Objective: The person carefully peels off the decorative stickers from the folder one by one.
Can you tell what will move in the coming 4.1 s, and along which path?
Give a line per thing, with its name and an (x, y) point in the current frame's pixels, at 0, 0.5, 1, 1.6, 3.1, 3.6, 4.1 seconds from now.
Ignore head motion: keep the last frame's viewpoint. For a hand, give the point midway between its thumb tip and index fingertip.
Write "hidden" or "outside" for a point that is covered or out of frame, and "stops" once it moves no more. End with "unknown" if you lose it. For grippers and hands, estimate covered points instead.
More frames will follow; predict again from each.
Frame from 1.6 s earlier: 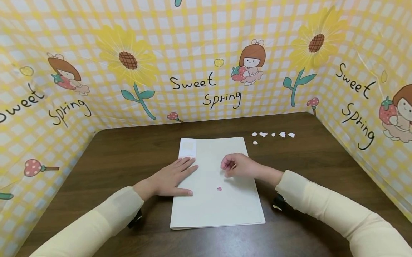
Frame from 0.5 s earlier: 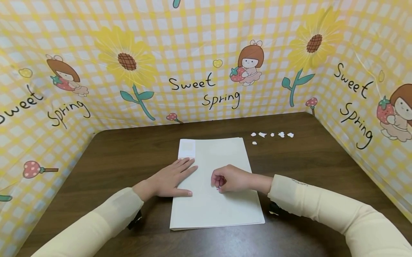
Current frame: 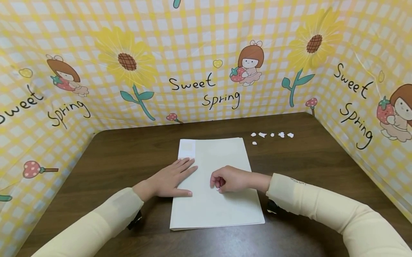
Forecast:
pink sticker with white back: (218, 189) (218, 188) (218, 189) (220, 188) (245, 153) (258, 143) (263, 141)
right hand: (209, 189) (211, 190) (212, 190) (214, 186) (240, 153) (252, 143) (256, 141)

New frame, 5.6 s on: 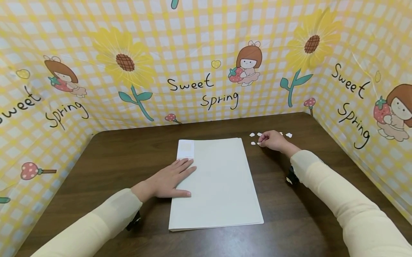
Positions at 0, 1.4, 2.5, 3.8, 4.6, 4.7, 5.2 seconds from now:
right hand: (252, 144) (253, 141) (225, 161) (206, 178) (206, 180) unknown

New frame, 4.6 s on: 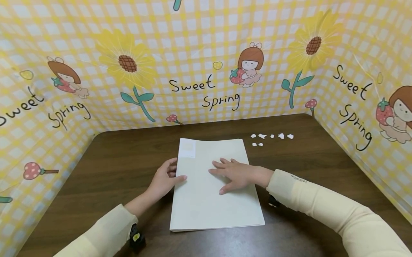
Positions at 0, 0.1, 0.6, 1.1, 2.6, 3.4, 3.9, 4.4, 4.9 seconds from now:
cream folder: (215, 181) (215, 181) (214, 180) (208, 176) (210, 166) (206, 163) (201, 160) (197, 163) (202, 165)
left hand: (175, 166) (174, 166) (171, 164) (168, 153) (182, 141) (190, 132) (191, 127) (192, 129) (202, 132)

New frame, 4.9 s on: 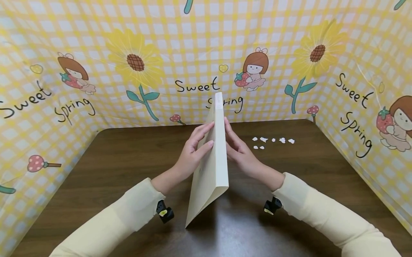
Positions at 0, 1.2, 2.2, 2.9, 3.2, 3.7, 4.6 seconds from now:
cream folder: (206, 164) (217, 170) (219, 176) (218, 177) (216, 177) stops
left hand: (207, 132) (221, 153) (190, 177) (188, 176) (187, 175) stops
right hand: (216, 130) (232, 142) (238, 156) (238, 162) stops

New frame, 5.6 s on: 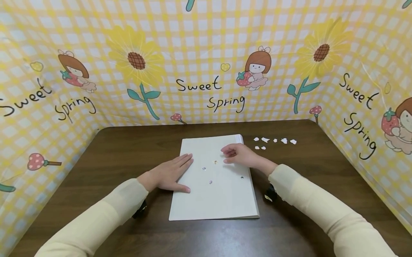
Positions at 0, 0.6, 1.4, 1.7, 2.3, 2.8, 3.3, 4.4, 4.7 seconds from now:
right hand: (216, 156) (210, 160) (208, 163) stops

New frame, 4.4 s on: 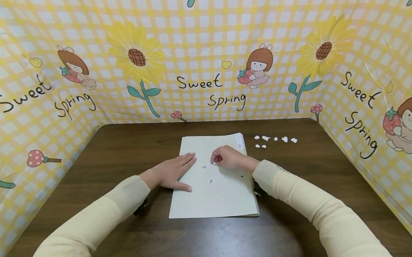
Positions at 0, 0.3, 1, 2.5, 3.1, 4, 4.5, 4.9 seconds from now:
yellow sticker with white back: (214, 163) (216, 164) (223, 162) (271, 146) stops
right hand: (208, 163) (209, 163) (218, 160) (263, 146) (263, 146) (263, 147) (264, 145) (259, 141)

